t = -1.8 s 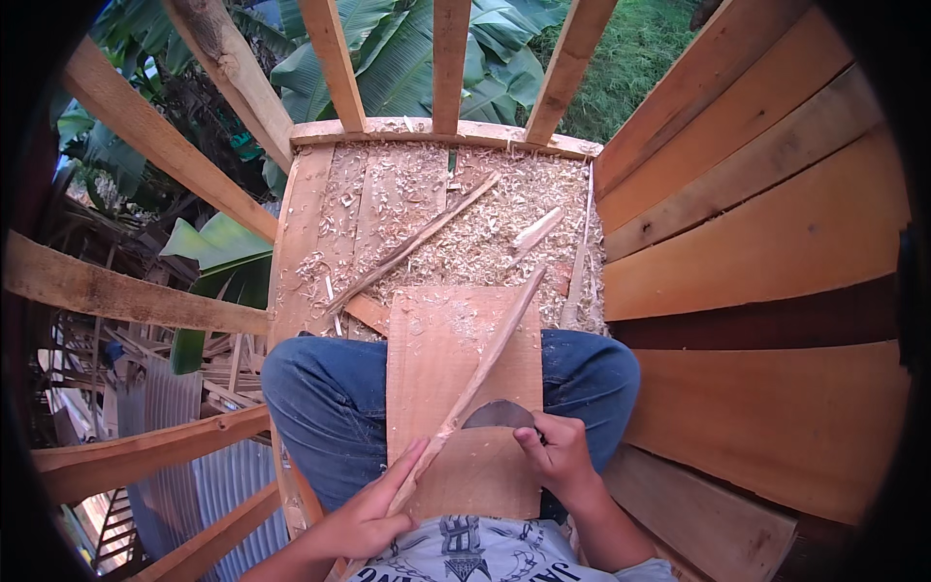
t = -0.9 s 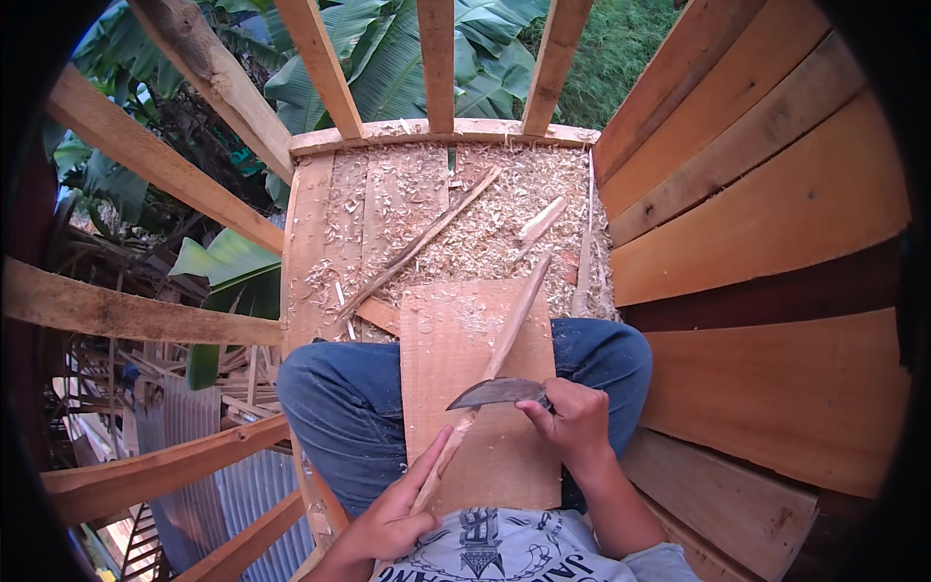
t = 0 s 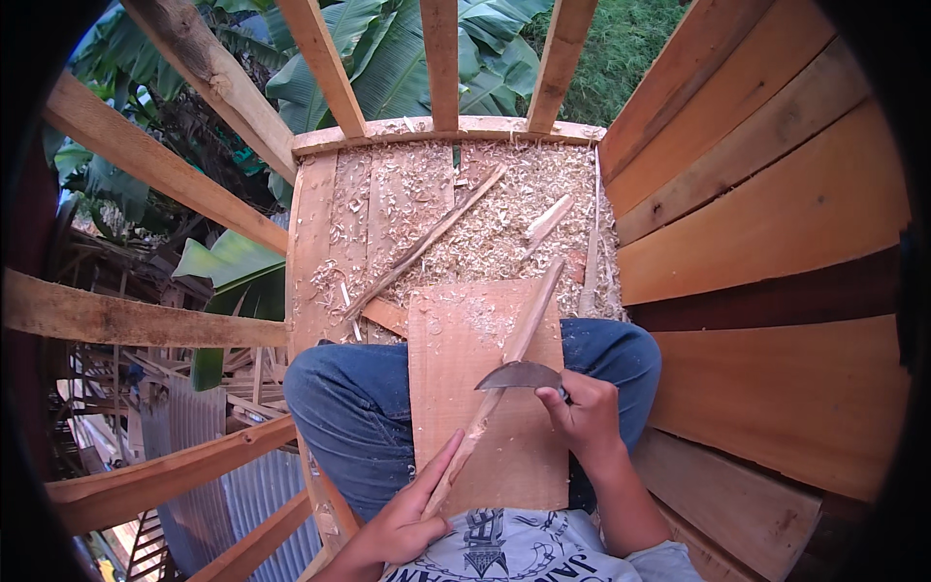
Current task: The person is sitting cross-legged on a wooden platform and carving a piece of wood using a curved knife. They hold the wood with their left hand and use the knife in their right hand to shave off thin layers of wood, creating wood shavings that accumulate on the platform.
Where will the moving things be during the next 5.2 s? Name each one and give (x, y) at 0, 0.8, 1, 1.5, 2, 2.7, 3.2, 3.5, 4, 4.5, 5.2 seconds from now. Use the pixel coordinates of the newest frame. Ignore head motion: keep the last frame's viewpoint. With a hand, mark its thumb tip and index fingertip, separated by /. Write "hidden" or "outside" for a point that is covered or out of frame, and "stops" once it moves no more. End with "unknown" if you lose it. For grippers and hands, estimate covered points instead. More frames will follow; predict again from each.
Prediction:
curved knife: (531, 375) (507, 413) (510, 397) (523, 376) (492, 412) (490, 401) (517, 366) (490, 403) (527, 370) (533, 372) (504, 415)
right hand: (529, 390)/(565, 402) (518, 412)/(553, 416) (514, 416)/(547, 421) (519, 401)/(546, 407) (499, 424)/(530, 424) (501, 419)/(528, 421) (522, 377)/(541, 381) (502, 411)/(525, 409) (534, 396)/(547, 396) (543, 398)/(557, 401) (511, 423)/(537, 422)

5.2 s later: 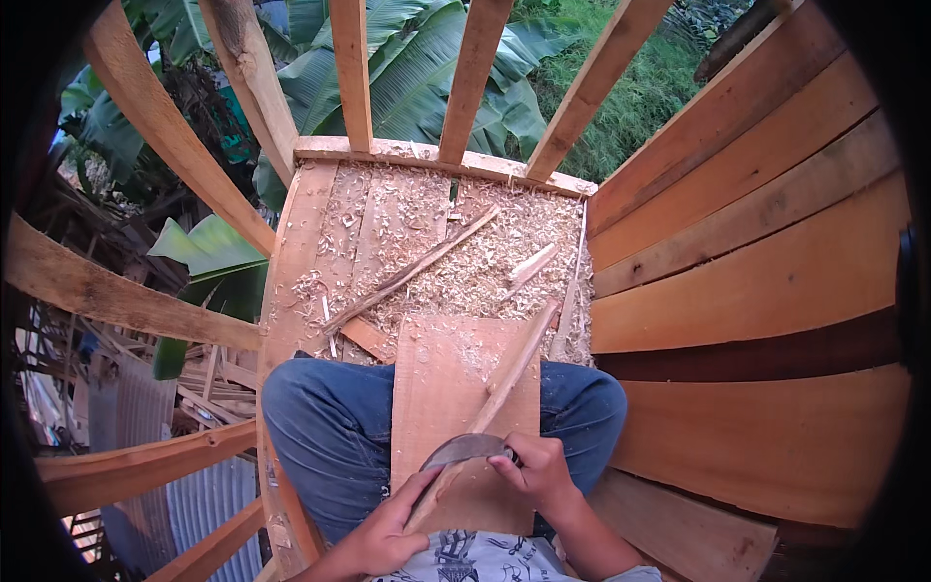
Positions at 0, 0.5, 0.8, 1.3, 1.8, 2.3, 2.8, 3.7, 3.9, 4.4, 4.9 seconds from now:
curved knife: (480, 445) (508, 393) (511, 391) (492, 384) (461, 416) (446, 439) (455, 425) (480, 390) (503, 360) (452, 429) (505, 369)
carved wooden piece with wide end: (474, 432) (469, 426) (469, 426) (461, 418) (455, 415) (455, 416) (455, 413) (453, 417) (460, 418) stops
left hand: (428, 545)/(444, 461) (424, 542)/(440, 459) (423, 543)/(437, 460) (415, 536)/(427, 459) (406, 530)/(416, 456) (407, 530)/(413, 452) (406, 529)/(412, 453) (413, 531)/(417, 458) (417, 536)/(420, 461) stops
right hand: (488, 453)/(511, 454) (504, 414)/(525, 422) (505, 408)/(525, 418) (491, 408)/(513, 418) (472, 428)/(496, 434) (468, 442)/(499, 442) (471, 431)/(500, 435) (489, 411)/(509, 413) (508, 384)/(522, 392) (475, 432)/(501, 434) (496, 404)/(518, 409)

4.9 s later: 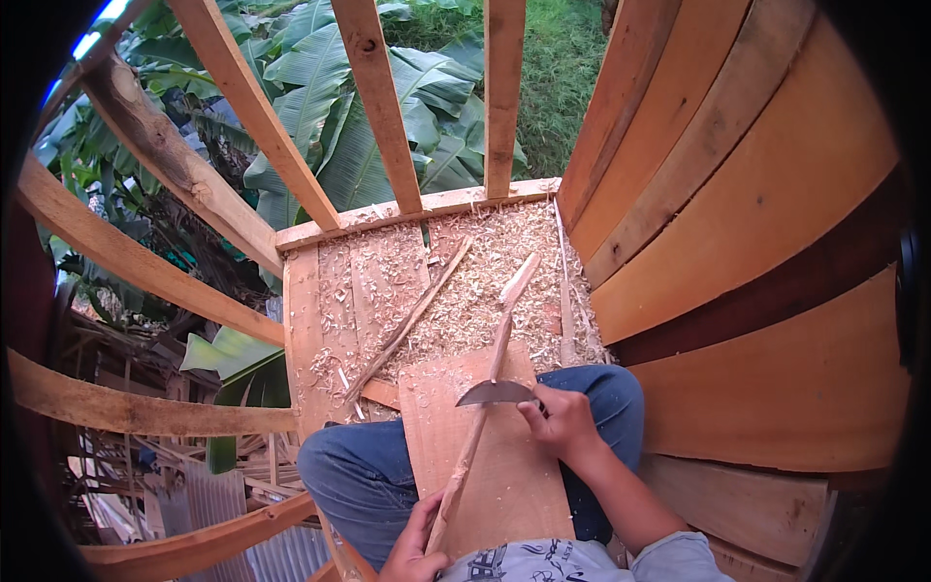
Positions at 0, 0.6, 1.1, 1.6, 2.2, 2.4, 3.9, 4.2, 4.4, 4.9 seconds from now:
curved knife: (506, 391) (474, 447) (500, 396) (545, 386) (541, 382) (574, 315) (473, 421) (532, 321) (482, 429) (544, 300)
left hand: (451, 560)/(447, 493) (450, 555)/(447, 487) (454, 560)/(450, 491) (452, 564)/(454, 495) (466, 565)/(463, 491) (465, 566)/(462, 494) (429, 560)/(425, 496) (434, 561)/(433, 496) (424, 559)/(422, 491) (438, 564)/(433, 493)
right hand: (504, 427)/(531, 425) (488, 448)/(519, 443) (514, 405)/(528, 412) (542, 406)/(550, 424) (542, 397)/(575, 407) (576, 344)/(593, 369) (481, 424)/(524, 414) (538, 342)/(549, 361) (490, 434)/(518, 434) (546, 328)/(557, 356)

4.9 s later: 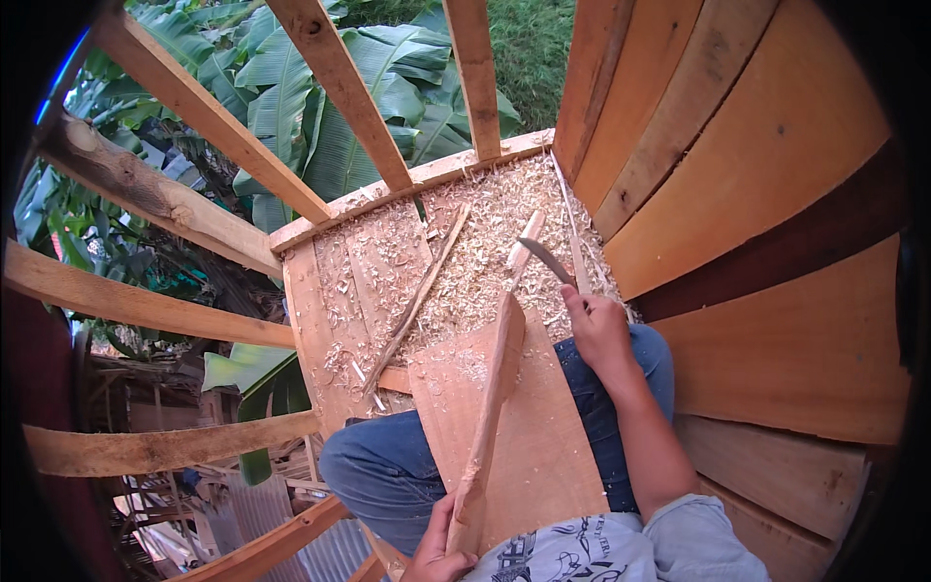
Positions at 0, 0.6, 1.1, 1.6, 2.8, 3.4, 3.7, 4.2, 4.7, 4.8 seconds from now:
curved knife: (551, 263) (496, 382) (507, 451) (517, 423) (509, 463) (511, 464) (588, 337) (516, 443) (509, 455) (512, 446)
carved wooden piece with wide end: (484, 434) (476, 431) (492, 431) (493, 423) (502, 437) (506, 435) (501, 438) (502, 429) stops
left hand: (469, 558)/(458, 485) (464, 556)/(451, 489) (481, 562)/(468, 490) (485, 556)/(469, 486) stops
right hand: (556, 295)/(573, 322) (509, 381)/(548, 382) (515, 457)/(557, 450) (521, 425)/(568, 414) (516, 474)/(547, 465) (524, 477)/(545, 463) (589, 366)/(608, 384) (534, 433)/(570, 428) (523, 463)/(558, 452) (520, 457)/(557, 445)

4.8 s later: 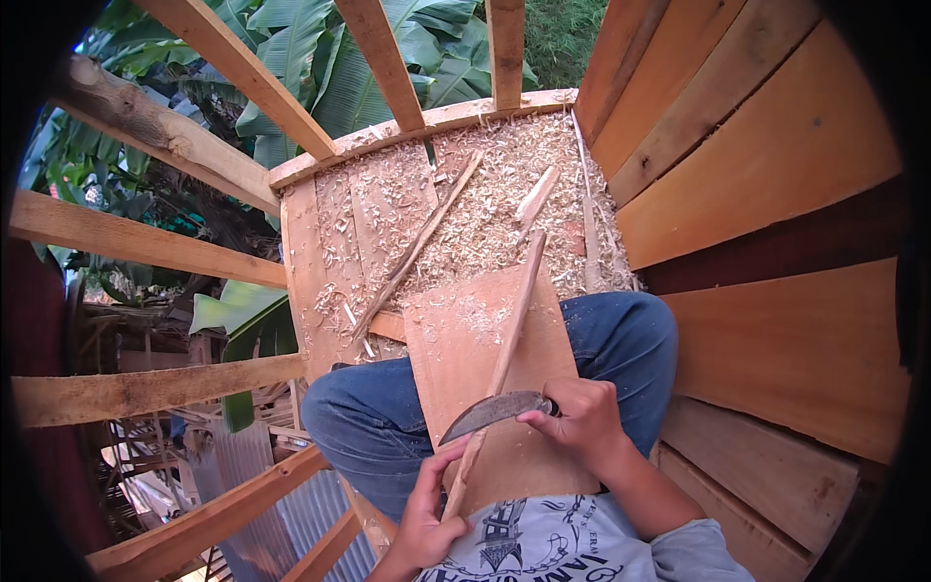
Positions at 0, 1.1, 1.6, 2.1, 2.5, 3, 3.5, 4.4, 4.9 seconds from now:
curved knife: (505, 406) (562, 380) (519, 401) (542, 331) (569, 346) (540, 399) (551, 383) (627, 289) (614, 301)
carved wooden piece with wide end: (498, 383) (497, 402) (462, 417) (480, 422) (489, 410) (487, 413) (492, 415) (503, 413) (504, 410)
left hand: (473, 527)/(461, 449) (470, 528)/(467, 460) (449, 522)/(443, 455) (481, 523)/(465, 459) stops
right hand: (513, 419)/(552, 410) (560, 396)/(588, 404) (520, 420)/(560, 413) (553, 341)/(588, 350) (565, 369)/(592, 380) (541, 416)/(581, 413) (563, 397)/(619, 397) (629, 325)/(666, 345) (621, 321)/(667, 332)

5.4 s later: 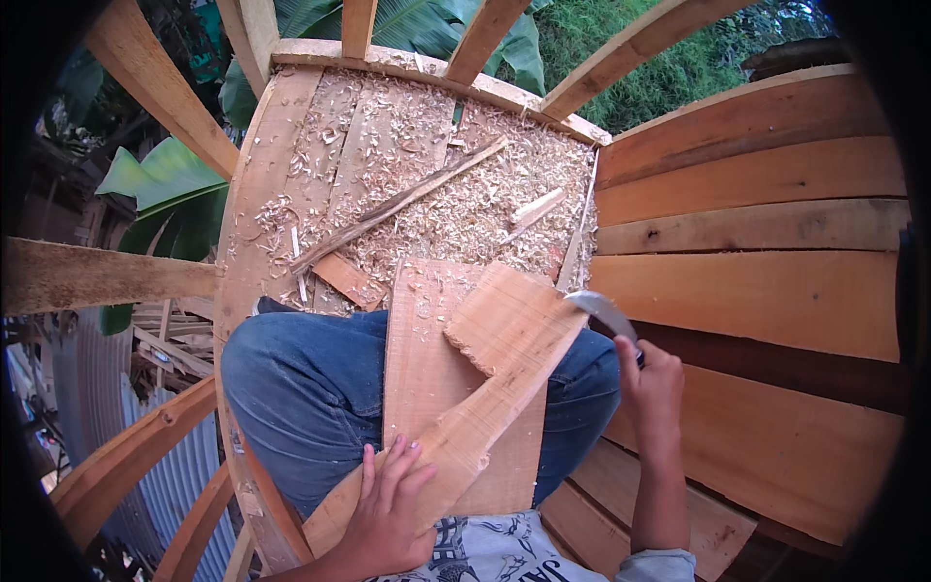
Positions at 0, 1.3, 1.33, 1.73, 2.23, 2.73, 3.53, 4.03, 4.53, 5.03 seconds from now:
curved knife: (610, 316) (524, 408) (531, 400) (640, 338) (525, 415) (655, 317) (667, 303) (508, 433) (494, 462) (503, 446)
left hand: (425, 525)/(427, 471) (418, 526)/(423, 469) (418, 526)/(423, 469) (417, 528)/(421, 471) (411, 526)/(416, 469) (417, 527)/(420, 470) (408, 526)/(412, 473) (405, 523)/(412, 468) (414, 522)/(415, 468) (421, 520)/(421, 465)
right hand: (613, 347)/(634, 374) (540, 421)/(581, 429) (543, 414)/(585, 422) (634, 362)/(644, 394) (537, 431)/(592, 436) (654, 342)/(664, 380) (664, 334)/(671, 371) (527, 449)/(571, 456) (520, 473)/(551, 476) (517, 465)/(563, 468)

